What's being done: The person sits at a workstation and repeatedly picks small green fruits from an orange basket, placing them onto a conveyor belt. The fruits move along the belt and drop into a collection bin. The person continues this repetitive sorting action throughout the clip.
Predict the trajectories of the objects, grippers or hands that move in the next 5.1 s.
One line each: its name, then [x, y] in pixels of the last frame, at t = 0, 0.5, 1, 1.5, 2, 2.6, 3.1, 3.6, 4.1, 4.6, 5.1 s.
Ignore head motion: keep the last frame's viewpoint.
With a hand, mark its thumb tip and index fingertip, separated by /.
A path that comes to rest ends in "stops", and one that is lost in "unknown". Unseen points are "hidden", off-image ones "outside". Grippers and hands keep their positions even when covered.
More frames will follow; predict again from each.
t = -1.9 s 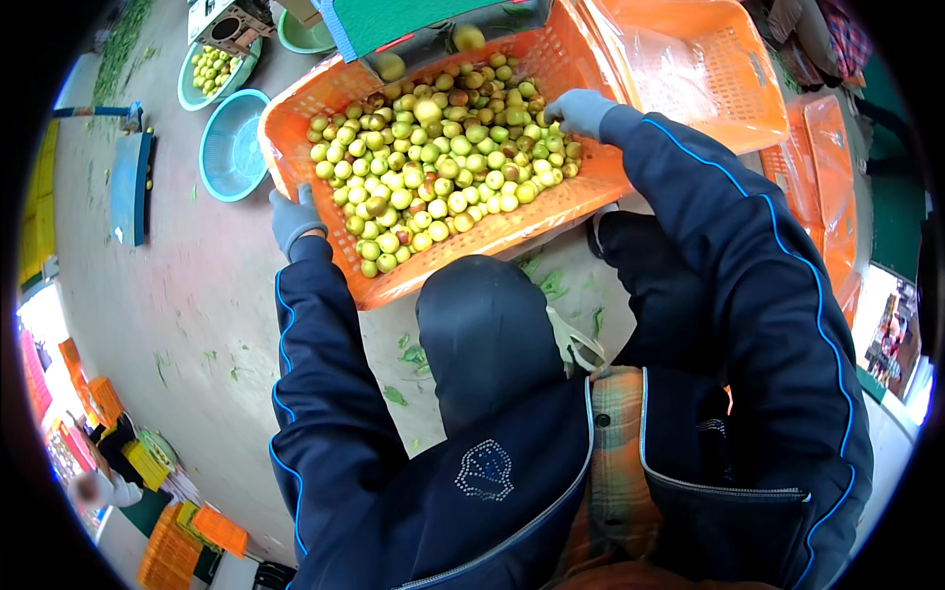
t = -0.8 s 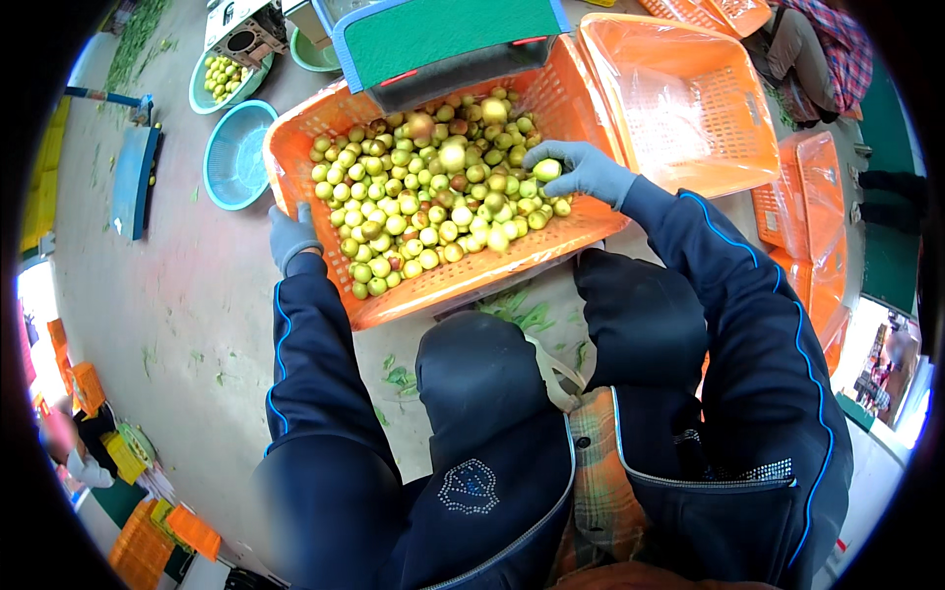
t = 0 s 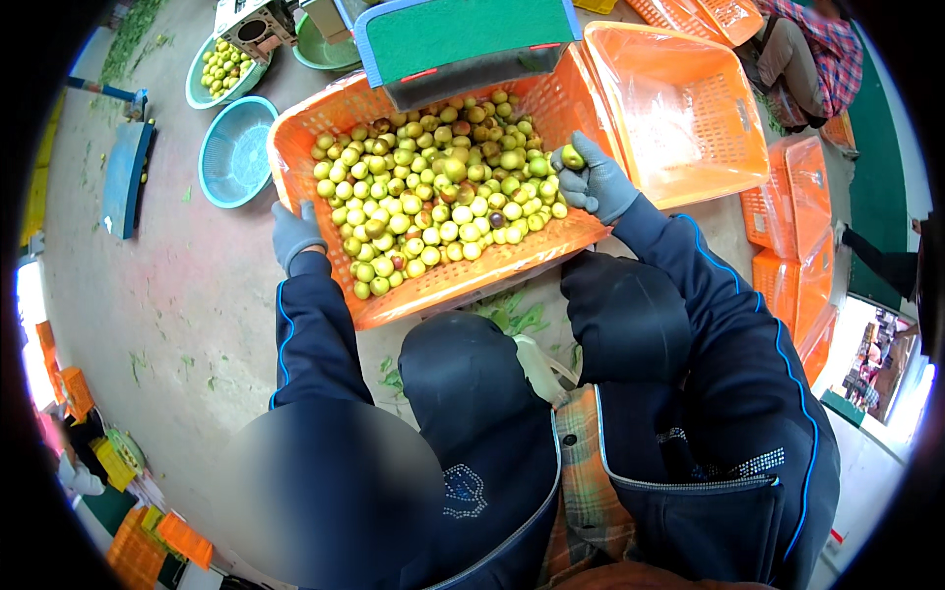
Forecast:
right hand: [576, 132]/[563, 168] [546, 184]/[546, 191] [530, 231]/[509, 174] [518, 203]/[506, 160] [507, 224]/[497, 166] [374, 244]/[352, 191] [447, 190]/[435, 186] [433, 171]/[424, 156] [504, 156]/[498, 149] [459, 200]/[435, 209] [524, 124]/[506, 113]

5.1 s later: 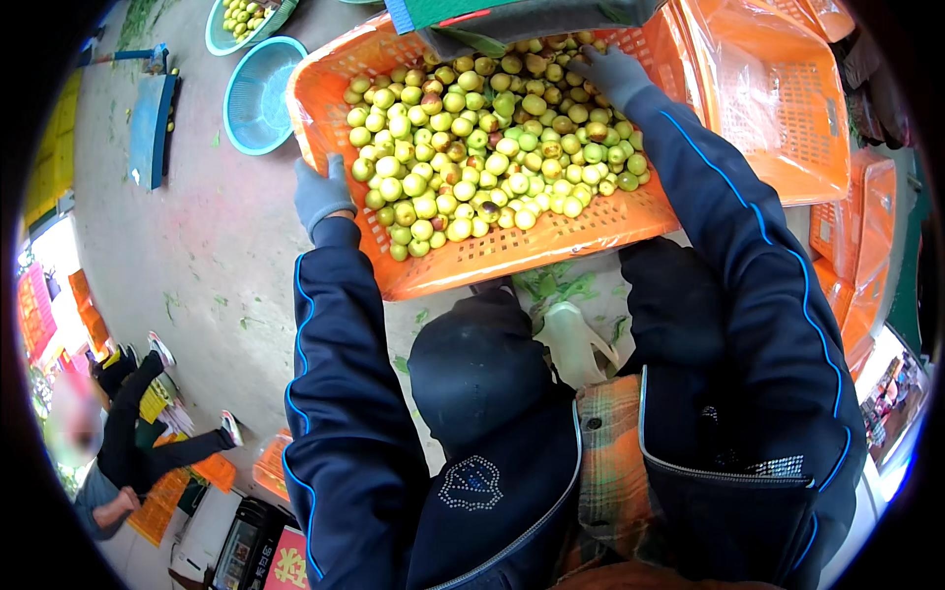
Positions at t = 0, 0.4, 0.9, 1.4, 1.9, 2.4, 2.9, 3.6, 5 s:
orange basket of green fruits: [484, 145] [488, 142] [490, 143] [493, 144] [499, 132] [493, 139] stops
right hand: [595, 74]/[574, 59] [554, 174]/[538, 173] [617, 87]/[614, 67] [636, 90]/[633, 92] [699, 9]/[681, 18] [690, 70]/[681, 63] [610, 144]/[598, 134] [503, 224]/[478, 214] [521, 209]/[500, 206]

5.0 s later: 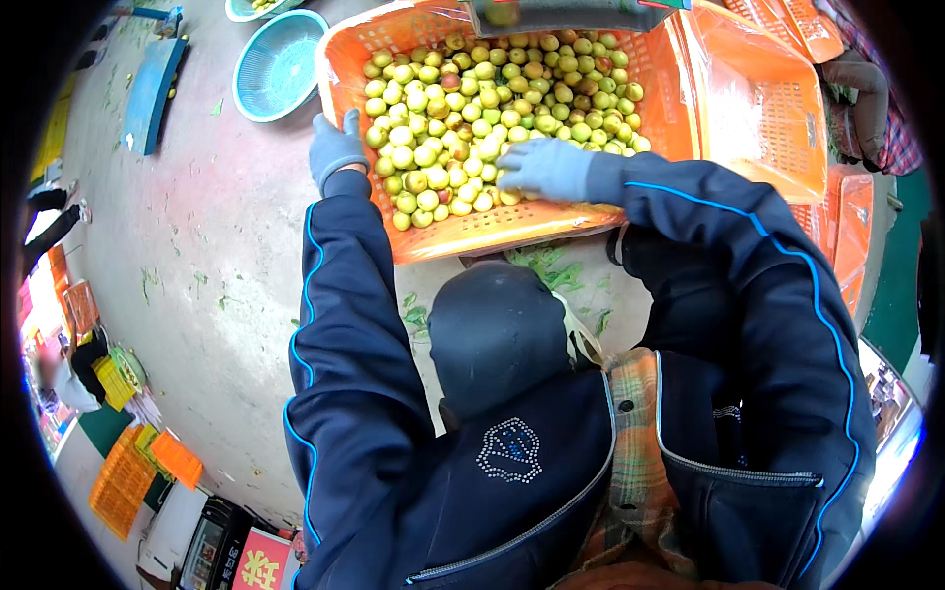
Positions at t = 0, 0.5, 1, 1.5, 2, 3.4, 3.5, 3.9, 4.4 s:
orange basket of green fruits: [499, 125] [503, 123] [501, 118] [497, 125] [503, 120] [515, 114] stops
left hand: [355, 112]/[330, 125] [364, 106]/[341, 116] [366, 109]/[345, 118] [365, 109]/[342, 117] [453, 127]/[452, 94] [458, 198]/[455, 185] stops
right hand: [525, 189]/[505, 184] [557, 171]/[555, 163] [430, 124]/[412, 108] [532, 76]/[526, 55] [621, 161]/[624, 154] [622, 167]/[626, 172] stops

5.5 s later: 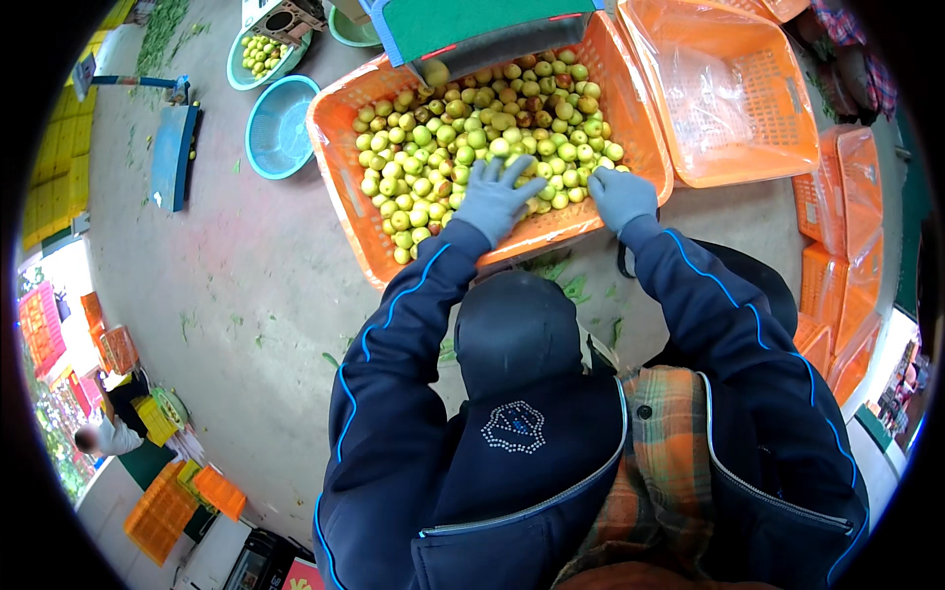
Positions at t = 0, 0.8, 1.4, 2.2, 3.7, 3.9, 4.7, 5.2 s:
left hand: [523, 205]/[541, 182] [481, 145]/[479, 135] [425, 189]/[424, 160] [372, 216]/[352, 215] [364, 224]/[341, 222] [368, 220]/[343, 216] [365, 223]/[339, 220] [369, 223]/[348, 226]
right hand: [593, 180]/[601, 185] [599, 180]/[607, 185] [594, 179]/[602, 183] [587, 228]/[583, 217] [639, 142]/[657, 162] [647, 144]/[663, 167] [595, 144]/[584, 131] [561, 155]/[555, 151]

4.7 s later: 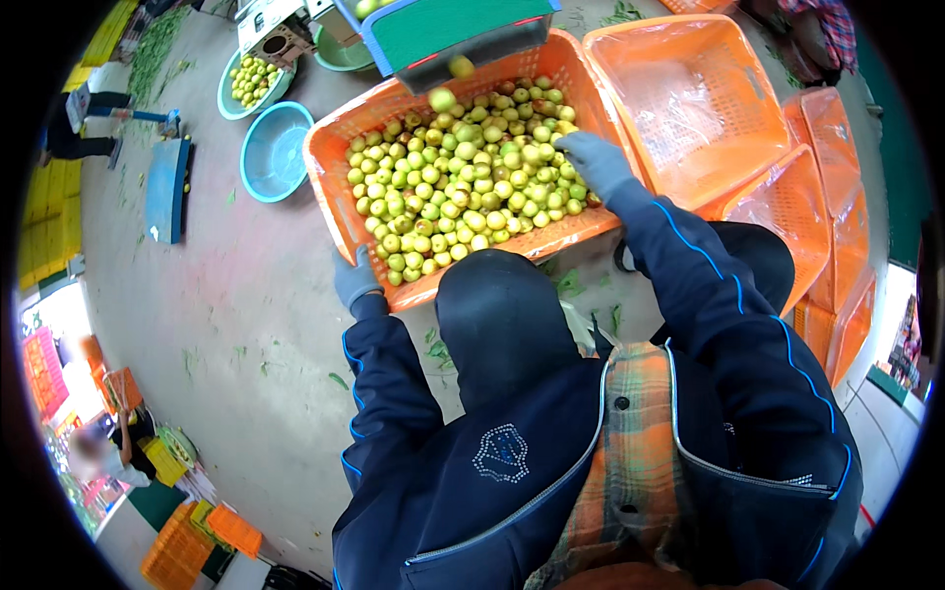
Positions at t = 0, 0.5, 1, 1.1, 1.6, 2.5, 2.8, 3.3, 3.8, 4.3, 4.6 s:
handful of small yellow-green fruits: hidden hidden hidden hidden hidden hidden hidden hidden [596, 197] [613, 28] outside
left hand: [363, 247]/[338, 247] [367, 247]/[347, 252] [364, 239]/[332, 234] [366, 238]/[335, 234] [362, 240]/[334, 243] [359, 237]/[333, 244] [356, 234]/[331, 242] [362, 229]/[339, 234] [368, 224]/[349, 231] [364, 235]/[346, 242] [354, 245]/[332, 250]
right hand: [572, 153]/[560, 142] [541, 167]/[536, 165] [540, 177]/[526, 143] [536, 178]/[520, 141] [477, 174]/[462, 153] [535, 222]/[520, 212] [603, 172]/[601, 167] [588, 201]/[580, 181] [580, 174]/[580, 172] [619, 6]/[607, 8] outside

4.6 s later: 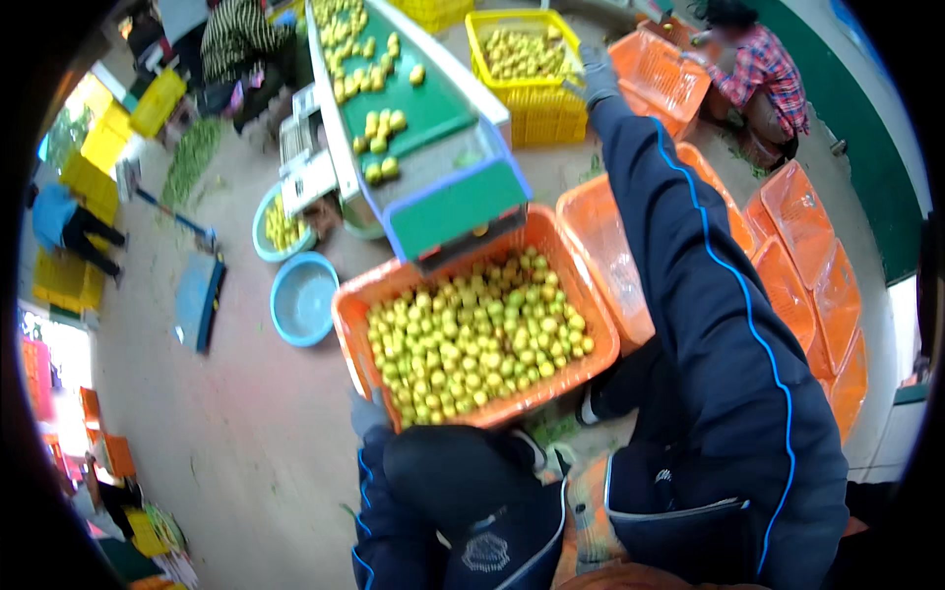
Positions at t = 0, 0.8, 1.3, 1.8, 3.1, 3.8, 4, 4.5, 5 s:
orange basket of green fruits: [475, 327] [475, 333] [471, 336] [470, 335] [475, 327] [479, 323] [489, 329] [484, 323] [497, 319]
left hand: [374, 388]/[354, 389] [385, 379]/[364, 385] [385, 382]/[365, 387] [381, 382]/[361, 387] [373, 386]/[344, 377] [455, 351]/[425, 320] [490, 370]/[451, 337] [517, 339]/[477, 304] [525, 284]/[503, 255]
right hand: [582, 49]/[582, 49] [492, 374]/[472, 358] [476, 311]/[466, 298] [553, 304]/[549, 281] [579, 286]/[599, 280] stops

